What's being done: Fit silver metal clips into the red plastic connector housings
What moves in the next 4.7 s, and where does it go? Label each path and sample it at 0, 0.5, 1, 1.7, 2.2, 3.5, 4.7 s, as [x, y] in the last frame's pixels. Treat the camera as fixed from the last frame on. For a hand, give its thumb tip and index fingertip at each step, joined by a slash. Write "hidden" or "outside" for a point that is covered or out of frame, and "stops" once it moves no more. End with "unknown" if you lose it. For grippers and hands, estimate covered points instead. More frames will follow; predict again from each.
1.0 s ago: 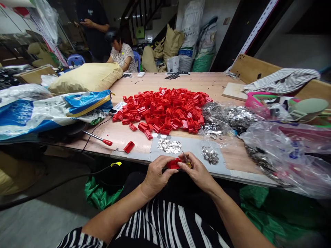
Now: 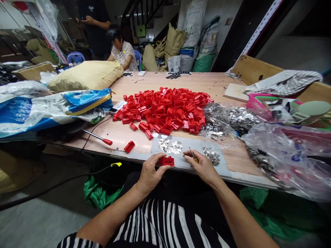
small yellow-handled screwdriver: [194, 156] hidden hidden [180, 159] [181, 160] [170, 162] [173, 160]
silver metal clip: hidden hidden [181, 150] [173, 159] [176, 160] hidden hidden
left hand: [170, 166]/[167, 155] [168, 163]/[167, 154] [164, 157]/[165, 151] [169, 156]/[168, 147] [170, 159]/[169, 150] [167, 162]/[170, 152] [161, 152]/[165, 154]
right hand: [185, 156]/[184, 154] [182, 154]/[180, 154] [182, 151]/[181, 152] [175, 160]/[175, 163] [177, 162]/[175, 158] [173, 162]/[169, 162] [172, 162]/[164, 155]

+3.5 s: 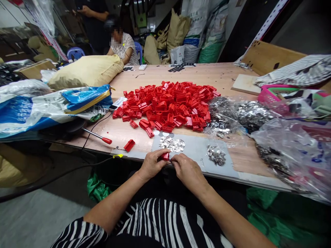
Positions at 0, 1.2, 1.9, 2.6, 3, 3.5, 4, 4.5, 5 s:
red plastic connector housing: [164, 156] [164, 160] [137, 145] hidden hidden [135, 143] stops
red plastic connector housing: [150, 132] [150, 132] [150, 132] [150, 133] [150, 134] [164, 153] [168, 161] [171, 167] [172, 167]
small yellow-handled screwdriver: [171, 161] [174, 160] [201, 154] [210, 151] [213, 150] [197, 154] [189, 157] [185, 161] [187, 162]
silver metal clip: hidden hidden hidden hidden [205, 149] [185, 153] [178, 155] [177, 160] hidden
left hand: [169, 161]/[171, 150] [161, 151]/[165, 153] [141, 145]/[143, 145] [153, 140]/[153, 130] [152, 138]/[151, 135] [163, 151]/[166, 141] [167, 156]/[174, 149] [171, 157]/[177, 161] [171, 156]/[177, 161]
right hand: [175, 161]/[170, 161] [173, 162]/[165, 154] [198, 156]/[197, 156] [211, 153]/[212, 154] [208, 150]/[209, 150] [190, 154]/[188, 153] [182, 157]/[181, 157] [181, 161]/[174, 160] [184, 162]/[175, 161]

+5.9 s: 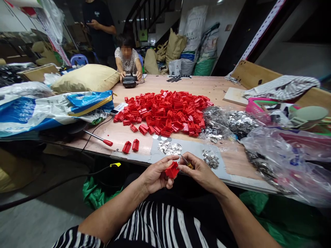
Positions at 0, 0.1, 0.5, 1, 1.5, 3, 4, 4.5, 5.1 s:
red plastic connector housing: [172, 170] [172, 170] [174, 169] [173, 171] [174, 167] [166, 162] [169, 161] stops
small yellow-handled screwdriver: [187, 163] [187, 163] [189, 161] [184, 162] [187, 163] [187, 152] [188, 154] [185, 160] [183, 159]
silver metal clip: hidden hidden hidden hidden hidden [179, 152] [180, 155] [175, 158] [174, 160]
left hand: [172, 161]/[178, 157] [173, 160]/[178, 157] [175, 160]/[180, 157] [176, 161]/[180, 157] [178, 173]/[179, 163] [168, 165]/[163, 157] [174, 164]/[170, 157] stops
right hand: [178, 164]/[182, 166] [179, 164]/[182, 166] [181, 164]/[183, 165] [176, 165]/[182, 165] [178, 165]/[180, 163] [181, 151]/[182, 153] [180, 155]/[181, 157] [175, 157]/[177, 161] [174, 159]/[179, 162]

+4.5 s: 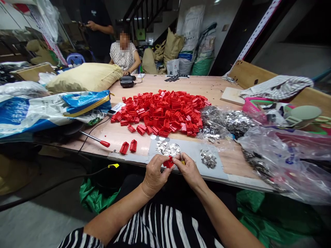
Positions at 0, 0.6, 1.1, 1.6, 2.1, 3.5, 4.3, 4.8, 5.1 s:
red plastic connector housing: [168, 163] [167, 162] [162, 159] [162, 159] [162, 159] [160, 162] [135, 142] [135, 148] [135, 148]
red plastic connector housing: hidden hidden hidden hidden hidden [164, 134] [164, 134] [161, 140] [162, 156]
small yellow-handled screwdriver: [183, 161] [181, 159] [177, 162] [171, 165] [167, 163] [169, 162] [170, 149] [171, 143] [173, 159]
left hand: [171, 165]/[171, 160] [172, 166]/[169, 159] [164, 162]/[166, 153] [164, 164]/[168, 153] [164, 164]/[168, 153] [157, 155]/[162, 157] [140, 149]/[143, 148] [151, 152]/[148, 142] [165, 159]/[161, 149]
right hand: [173, 157]/[176, 161] [172, 160]/[177, 163] [174, 163]/[172, 162] [172, 165]/[169, 166] [169, 164]/[166, 164] [168, 161]/[161, 156] [169, 137]/[169, 132] [165, 144]/[164, 143] [170, 160]/[168, 157]

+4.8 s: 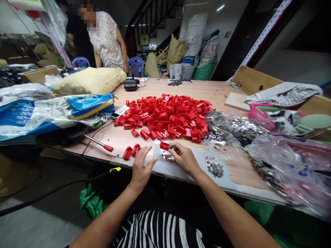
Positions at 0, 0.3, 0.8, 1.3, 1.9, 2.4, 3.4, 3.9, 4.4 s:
red plastic connector housing: [165, 146] [166, 163] [167, 166] [168, 167] [168, 171] [169, 175] [171, 182] [173, 174] [174, 183]
small yellow-handled screwdriver: [175, 149] [178, 166] [194, 160] [208, 154] [196, 161] [181, 169] [183, 172] [187, 170] [187, 178]
silver metal clip: hidden hidden hidden [203, 156] [187, 163] [175, 169] hidden hidden hidden
left hand: [155, 158]/[152, 147] [169, 167]/[165, 156] [170, 171]/[165, 158] [168, 170]/[167, 156] [166, 169]/[169, 159] [167, 169]/[170, 167] [171, 174]/[172, 172] [176, 178]/[176, 167] [176, 189]/[179, 179]
right hand: [169, 150]/[168, 149] [174, 168]/[173, 164] [210, 158]/[210, 157] [206, 155]/[205, 156] [191, 162]/[190, 162] [177, 169]/[175, 171] [174, 176]/[180, 176] [178, 169]/[183, 171] [178, 181]/[179, 175]

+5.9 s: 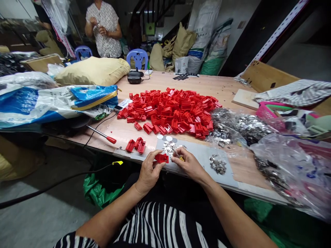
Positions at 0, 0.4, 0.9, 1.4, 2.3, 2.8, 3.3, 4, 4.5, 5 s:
red plastic connector housing: [162, 158] [169, 163] [169, 162] [169, 160] [171, 163] [166, 160] [165, 158] [165, 158] [167, 161] [169, 165]
small yellow-handled screwdriver: [180, 157] [181, 162] [183, 166] [177, 169] [182, 169] [182, 162] [176, 166] [171, 164] [179, 167] [179, 166]
silver metal clip: [171, 157] [174, 162] [176, 167] hidden hidden hidden hidden hidden hidden hidden
left hand: [164, 162]/[163, 151] [171, 167]/[174, 157] [171, 162]/[170, 151] [171, 161]/[172, 151] [171, 160]/[172, 152] [171, 165]/[170, 150] [169, 165]/[173, 153] [169, 165]/[172, 153] [168, 158]/[165, 157] [166, 159]/[170, 160]
right hand: [172, 157]/[175, 157] [172, 162]/[176, 161] [177, 167]/[175, 166] [173, 170]/[169, 166] [176, 169]/[174, 170] [182, 165]/[175, 161] [176, 166]/[171, 164] [173, 165]/[168, 165] [180, 166]/[174, 156] [177, 167]/[170, 159]

